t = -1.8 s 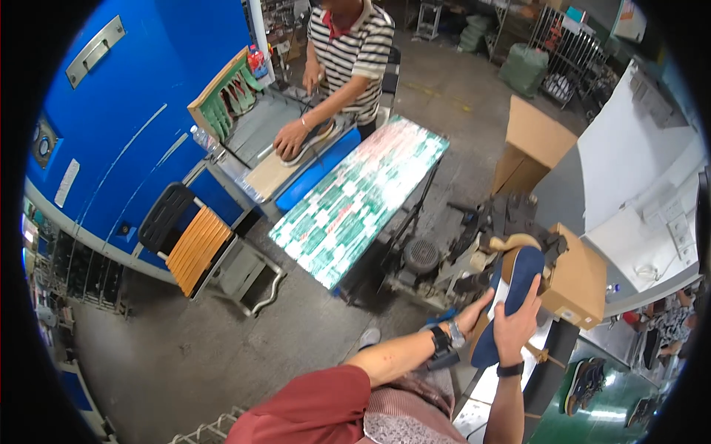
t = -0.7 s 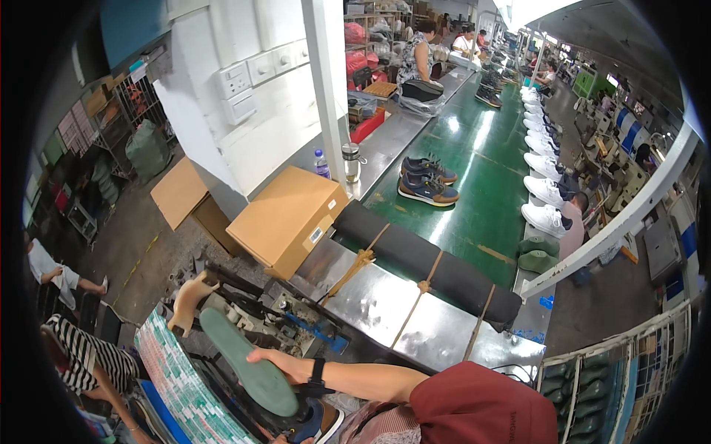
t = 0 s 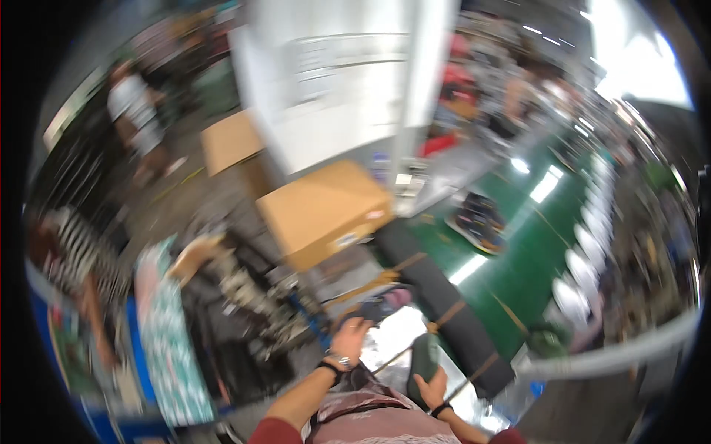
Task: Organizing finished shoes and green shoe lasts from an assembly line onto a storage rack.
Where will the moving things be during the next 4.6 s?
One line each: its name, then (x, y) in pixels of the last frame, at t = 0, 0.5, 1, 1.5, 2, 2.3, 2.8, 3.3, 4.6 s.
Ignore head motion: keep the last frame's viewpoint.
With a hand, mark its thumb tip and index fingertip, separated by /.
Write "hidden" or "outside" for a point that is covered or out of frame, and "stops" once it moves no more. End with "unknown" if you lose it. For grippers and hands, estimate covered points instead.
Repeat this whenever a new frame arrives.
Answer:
navy and tan sneaker: (90, 365) (90, 365) (90, 365) (125, 345) (201, 375) (188, 358) (161, 340) (170, 350) (214, 396)
green shoe last: (423, 366) (443, 331) (400, 380) stops
green shoe last: hidden hidden (153, 370) (184, 366) (229, 357) (264, 348) (250, 289) hidden (249, 290)
left hand: (360, 339)/(367, 324) (283, 389)/(277, 381) (242, 407)/(236, 399) (166, 362)/(155, 353) (216, 405)/(200, 384) (257, 382)/(263, 360) (265, 342)/(228, 309) (271, 355)/(257, 339) (259, 364)/(273, 350)
right hand: (416, 377)/(435, 364) (434, 331)/(451, 319) (332, 355)/(341, 334) (344, 383)/(355, 363) (333, 374)/(342, 371) (294, 340)/(278, 349) (239, 309)/(242, 263) (236, 319)/(223, 272) (306, 317)/(298, 308)

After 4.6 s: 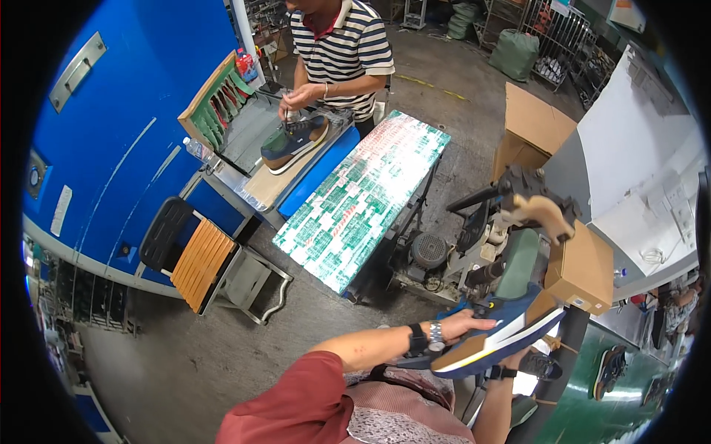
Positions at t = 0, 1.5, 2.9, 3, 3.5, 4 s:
navy and tan sneaker: (539, 364) (519, 351) (595, 384) stops
navy and tan sneaker: (497, 339) (517, 372) (583, 388) stops
green shoe last: (520, 411) (492, 409) (463, 434) outside outside outside
green shoe last: (518, 264) (476, 416) (434, 419) (401, 441) outside outside
left hand: (493, 326)/(498, 323) (524, 372)/(534, 366) (462, 431)/(466, 429) outside outside outside
right hand: (536, 327)/(527, 311) (494, 426)/(508, 435) (449, 443)/(430, 437) outside outside outside

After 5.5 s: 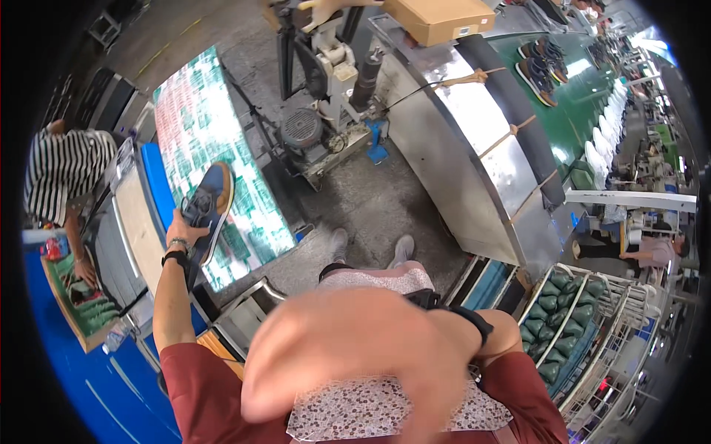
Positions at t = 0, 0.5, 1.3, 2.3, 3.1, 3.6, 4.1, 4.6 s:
navy and tan sneaker: (208, 211) (380, 175) (421, 71) (427, 78) (428, 148) (383, 198) (491, 92) (496, 113)
green shoe last: hidden hidden hidden hidden (398, 57) (496, 63) (523, 143) (519, 159)
left hand: (206, 234)/(182, 216) (346, 204)/(356, 168) (407, 106)/(370, 65) (412, 77)/(425, 94) (408, 182)/(372, 152) (374, 224)/(338, 210) (468, 117)/(457, 91) (464, 153)/(464, 125)
right hand: outside/(277, 393) (423, 154)/(396, 169) (419, 64)/(411, 16) (431, 75)/(422, 25) (438, 88)/(409, 92) (463, 64)/(423, 72) (509, 159)/(513, 156) (507, 164)/(515, 159)

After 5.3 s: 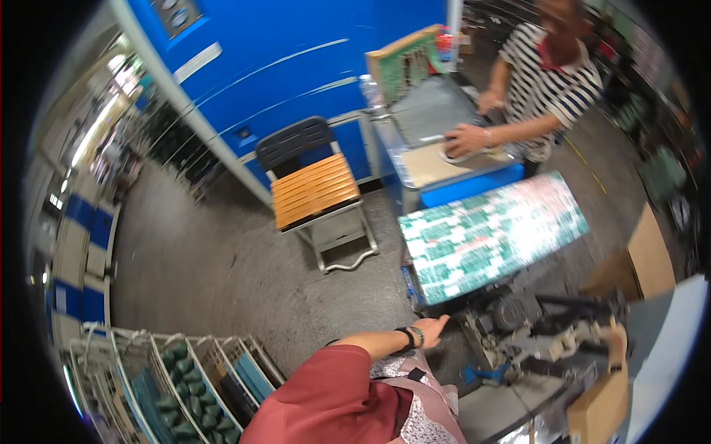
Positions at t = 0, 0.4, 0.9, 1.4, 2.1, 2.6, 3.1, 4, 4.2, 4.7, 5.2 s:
navy and tan sneaker: (467, 148) (467, 148) (467, 148) (473, 225) (473, 334) (537, 431) (564, 408) (558, 405) (558, 407) (528, 409) (441, 393)
green shoe last: (465, 139) (465, 139) (465, 139) (457, 209) (527, 311) (570, 401) (589, 373) hidden hidden (568, 377) (554, 352)
left hand: (437, 340)/(446, 316) (447, 314)/(453, 289) (459, 299)/(477, 276) (471, 272)/(496, 260) (474, 351)/(488, 331) (514, 419)/(555, 418) (538, 410)/(570, 377) (555, 383)/(559, 395) (551, 385)/(554, 393) (517, 393)/(512, 407) (469, 385)/(466, 383)
right hand: (482, 415)/(491, 418) (472, 386)/(479, 384) (436, 431)/(440, 431) (420, 436)/(423, 436) (469, 435)/(459, 425) (541, 441)/(569, 426) (569, 402)/(604, 389) (556, 402)/(595, 385) (551, 405)/(592, 390) (554, 429)/(559, 418) (565, 406)/(566, 376)

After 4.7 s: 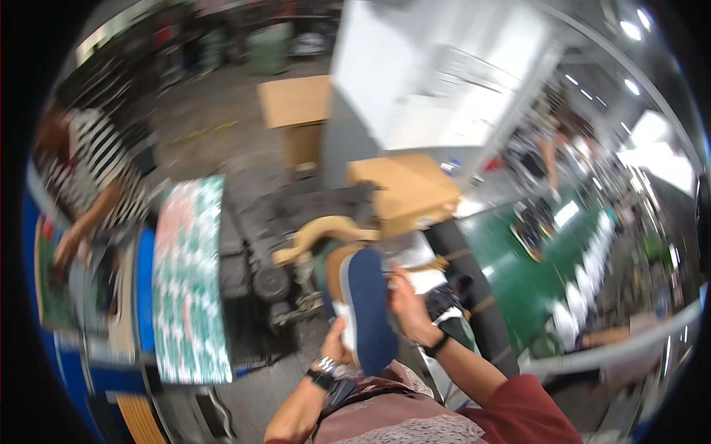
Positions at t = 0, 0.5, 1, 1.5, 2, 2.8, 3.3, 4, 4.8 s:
navy and tan sneaker: (453, 302) (453, 302) (446, 309) (440, 316) (433, 313) (526, 248) stops
navy and tan sneaker: (361, 305) (335, 382) (461, 306) (466, 316) (454, 320) (514, 262) stops
green shoe last: (458, 339) (458, 339) (458, 339) (458, 339) (470, 363) (469, 362) (447, 417) outside hidden
green shoe last: (323, 270) (305, 267) (512, 313) (488, 358) (480, 364) (445, 376) outside outside hidden
left hand: (339, 315)/(361, 314) (311, 369)/(318, 362) (456, 306)/(448, 284) (460, 321)/(456, 301) (449, 322)/(445, 307) (455, 344)/(457, 334) (446, 417)/(432, 418) outside unknown
right hand: (394, 280)/(386, 267) (355, 279)/(328, 266) (488, 341)/(505, 326) (463, 354)/(483, 345) (452, 365)/(470, 345) (450, 361)/(431, 381) (429, 443)/(425, 430) outside unknown

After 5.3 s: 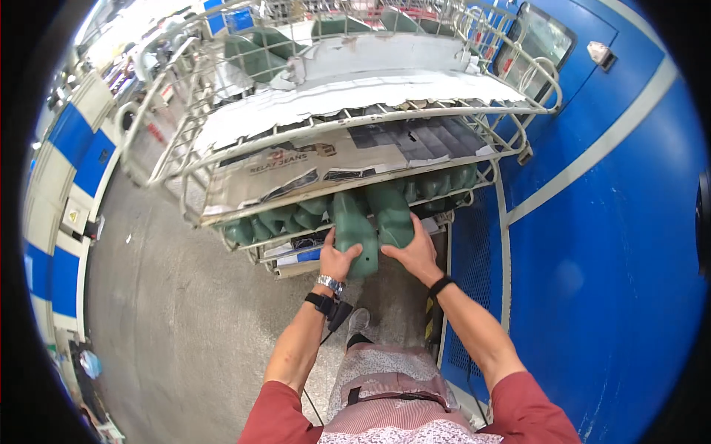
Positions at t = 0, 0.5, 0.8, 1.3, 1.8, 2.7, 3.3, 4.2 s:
green shoe last: (354, 231) (350, 210) hidden hidden hidden hidden hidden hidden
left hand: (359, 248)/(339, 229) (334, 203)/(331, 208) (332, 230)/(332, 233) (435, 435)/(441, 427) outside outside unknown
right hand: (384, 247)/(413, 213) (356, 191)/(365, 182) (378, 274)/(396, 254) outside outside outside unknown

